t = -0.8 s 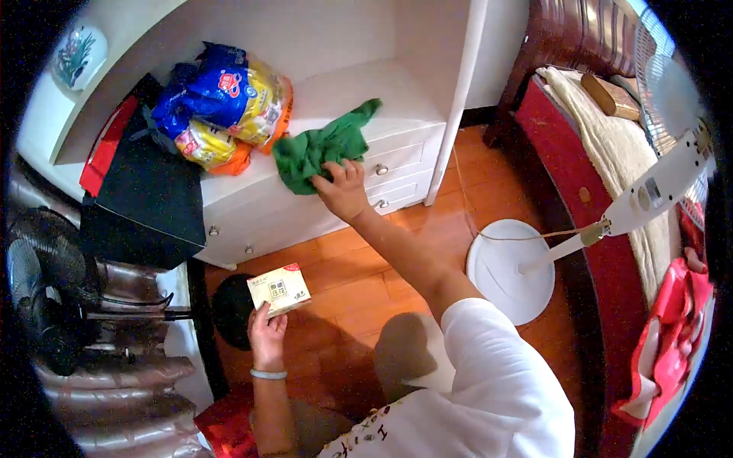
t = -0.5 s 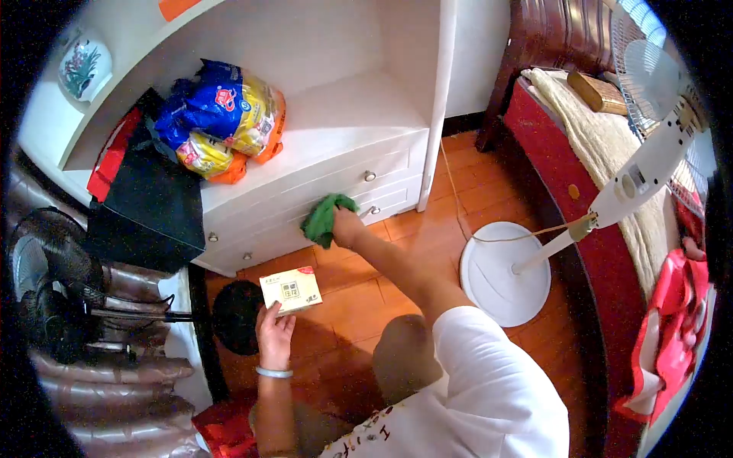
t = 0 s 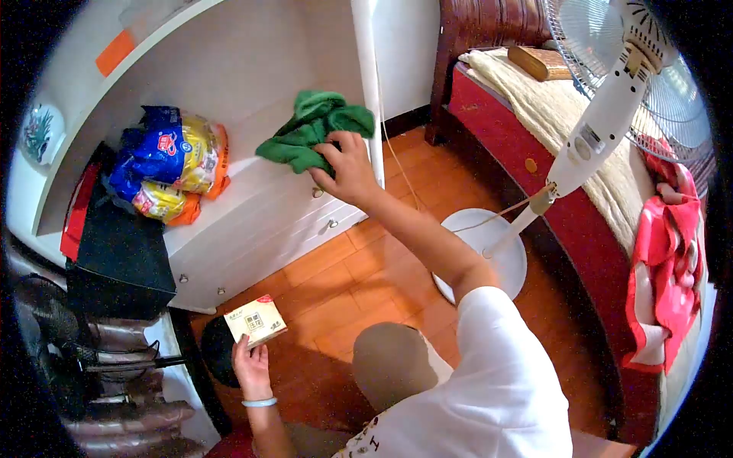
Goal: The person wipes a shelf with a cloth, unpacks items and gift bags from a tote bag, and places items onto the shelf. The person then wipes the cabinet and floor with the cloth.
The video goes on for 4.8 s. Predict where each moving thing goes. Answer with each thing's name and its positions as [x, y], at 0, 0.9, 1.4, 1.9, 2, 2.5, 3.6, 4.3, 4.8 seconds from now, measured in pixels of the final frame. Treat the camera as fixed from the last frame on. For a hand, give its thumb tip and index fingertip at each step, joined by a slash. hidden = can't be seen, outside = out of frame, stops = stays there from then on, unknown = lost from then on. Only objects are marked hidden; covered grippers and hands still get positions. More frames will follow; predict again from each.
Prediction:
green cleaning cloth: [313, 132] [361, 135] [369, 207] [380, 199] [385, 174] [383, 217] [211, 258] [312, 227] [199, 296]
cream tissue pack with red corner: [255, 322] [251, 327] [247, 332] [249, 330] [251, 329] [249, 331] [231, 338] [197, 355] [205, 350]
left hand: [240, 338]/[243, 333] [240, 342]/[238, 340] [234, 347]/[236, 343] [237, 344]/[237, 343] [239, 343]/[238, 342] [237, 346]/[237, 343] [223, 355]/[220, 349] [194, 370]/[194, 366] [201, 368]/[203, 363]
right hand: [322, 173]/[319, 157] [362, 138]/[371, 127] [356, 212]/[361, 200] [382, 189]/[389, 182] [383, 173]/[392, 166] [382, 213]/[380, 208] [215, 275]/[206, 266] [322, 231]/[315, 232] [208, 295]/[199, 294]

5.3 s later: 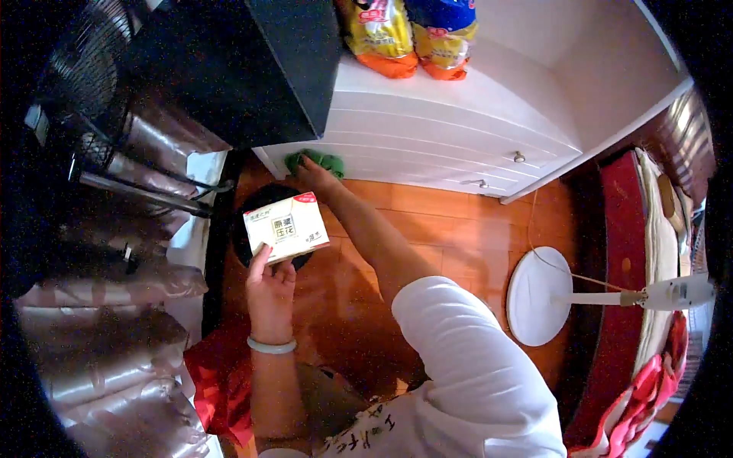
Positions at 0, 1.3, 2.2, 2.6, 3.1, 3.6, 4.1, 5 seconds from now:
green cleaning cloth: [315, 164] [441, 235] [458, 215] [456, 217] [457, 222] [461, 229] [455, 236] [455, 237]
cream tissue pack with red corner: [286, 228] [334, 229] [342, 228] [350, 224] [343, 222] [323, 227] [366, 222] [538, 98]
left hand: [264, 249]/[266, 241] [307, 243]/[307, 236] [311, 241]/[311, 233] [323, 235]/[322, 226] [316, 235]/[315, 227] [299, 245]/[297, 237] [341, 235]/[341, 229] [484, 125]/[466, 88]
right hand: [298, 188]/[282, 179] [408, 267]/[397, 255] [439, 213]/[453, 199] [441, 214]/[454, 201] [437, 218]/[451, 206] [448, 232]/[459, 217] [434, 246]/[448, 223] [438, 253]/[447, 228]

